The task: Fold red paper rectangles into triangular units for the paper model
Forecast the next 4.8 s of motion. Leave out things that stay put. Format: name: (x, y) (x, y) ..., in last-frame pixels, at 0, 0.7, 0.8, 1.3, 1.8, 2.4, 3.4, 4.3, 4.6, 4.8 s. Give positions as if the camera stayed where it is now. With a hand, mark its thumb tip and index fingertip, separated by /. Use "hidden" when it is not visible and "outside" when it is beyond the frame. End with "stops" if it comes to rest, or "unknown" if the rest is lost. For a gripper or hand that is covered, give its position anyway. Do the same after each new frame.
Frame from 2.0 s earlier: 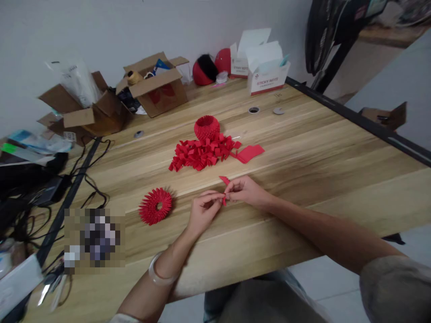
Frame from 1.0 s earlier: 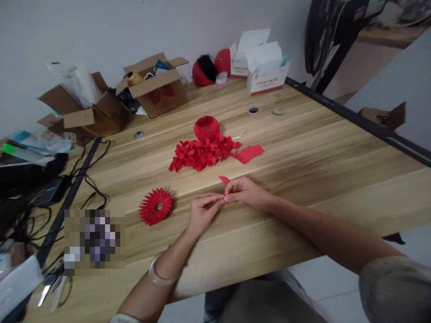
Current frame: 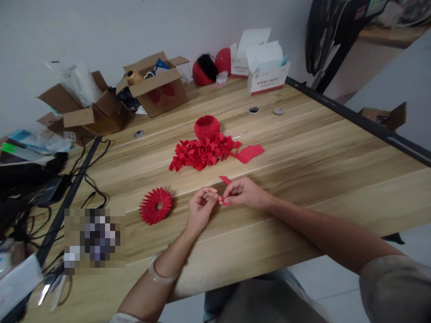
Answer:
small folded red paper unit: (224, 201) (223, 198) (223, 198) (225, 200) (222, 199) (220, 195) (220, 193) (211, 187) stops
strip of nested red paper units: (225, 179) (225, 179) (225, 179) (225, 179) (225, 179) (225, 179) (225, 179) (231, 181) (231, 182) (234, 181)
left hand: (221, 195)/(218, 195) (221, 197)/(218, 196) (221, 198)/(220, 198) (225, 202)/(223, 200) (223, 200)/(218, 201) (222, 198)/(218, 195) (221, 198)/(222, 194) (213, 190)/(210, 187) (215, 191)/(213, 188) (216, 192)/(214, 187)
right hand: (224, 203)/(224, 199) (224, 199)/(225, 197) (224, 199)/(225, 196) (225, 198)/(225, 194) (223, 202)/(225, 197) (223, 199)/(224, 195) (224, 194)/(224, 197) (230, 184)/(226, 180) (229, 182)/(230, 181) (228, 184)/(227, 182)

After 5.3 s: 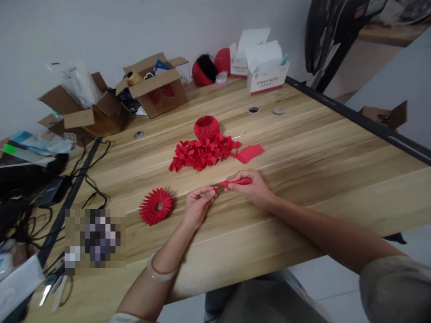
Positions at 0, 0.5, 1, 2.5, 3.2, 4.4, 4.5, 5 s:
small folded red paper unit: (215, 189) (218, 191) (218, 192) (219, 192) (220, 199) hidden hidden hidden
strip of nested red paper units: (236, 182) (234, 180) (233, 181) (234, 187) (233, 196) (230, 176) stops
left hand: (215, 192)/(213, 189) (217, 195)/(214, 190) (217, 195)/(215, 190) (219, 197)/(217, 192) (222, 201)/(218, 197) (212, 190)/(211, 188) (212, 190)/(211, 188) (226, 201)/(219, 187)
right hand: (228, 187)/(233, 186) (226, 191)/(229, 189) (226, 191)/(228, 188) (226, 193)/(225, 192) (224, 201)/(222, 200) (221, 166)/(213, 164) (219, 161)/(211, 160) (224, 197)/(217, 190)

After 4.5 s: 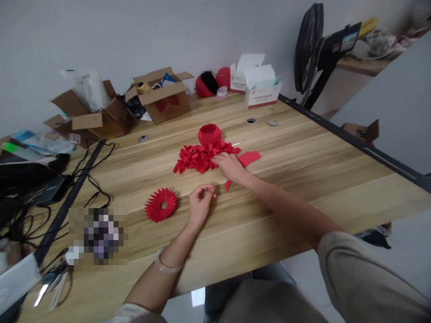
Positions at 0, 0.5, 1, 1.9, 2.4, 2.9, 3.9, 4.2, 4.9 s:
left hand: (215, 189)/(214, 188) (228, 199)/(222, 187) (221, 193)/(222, 192) (220, 195)/(220, 196) (222, 195)/(221, 197) (222, 195)/(221, 197) (224, 196)/(223, 201) (217, 191)/(218, 196) (220, 194)/(220, 189)
right hand: (220, 164)/(213, 163) (225, 197)/(219, 190) (224, 192)/(226, 195) (228, 199)/(223, 205) (230, 197)/(224, 203) (225, 196)/(220, 193) (225, 189)/(220, 192) (225, 196)/(219, 199) (223, 193)/(223, 193)

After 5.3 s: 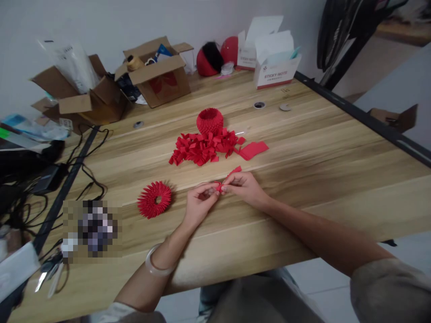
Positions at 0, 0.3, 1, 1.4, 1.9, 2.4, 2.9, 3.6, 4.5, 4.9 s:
left hand: (222, 192)/(221, 186) (221, 193)/(221, 186) (222, 194)/(222, 186) (222, 194)/(221, 187) (221, 194)/(221, 187) (221, 194)/(217, 194) (223, 194)/(211, 197) (223, 193)/(211, 195) (224, 195)/(219, 197) (220, 193)/(220, 193)

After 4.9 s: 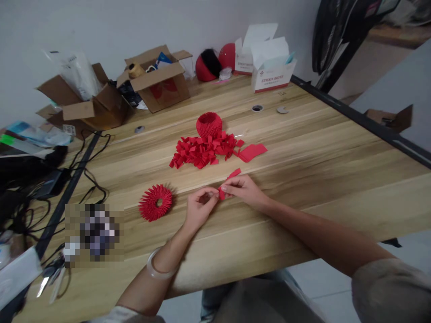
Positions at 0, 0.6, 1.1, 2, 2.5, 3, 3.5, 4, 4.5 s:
left hand: (221, 195)/(220, 195) (219, 196)/(220, 192) (220, 196)/(222, 193) (221, 197)/(223, 194) (222, 199)/(226, 196) (221, 198)/(223, 194) (220, 195)/(221, 192) (216, 192)/(218, 187) (218, 193)/(216, 184)

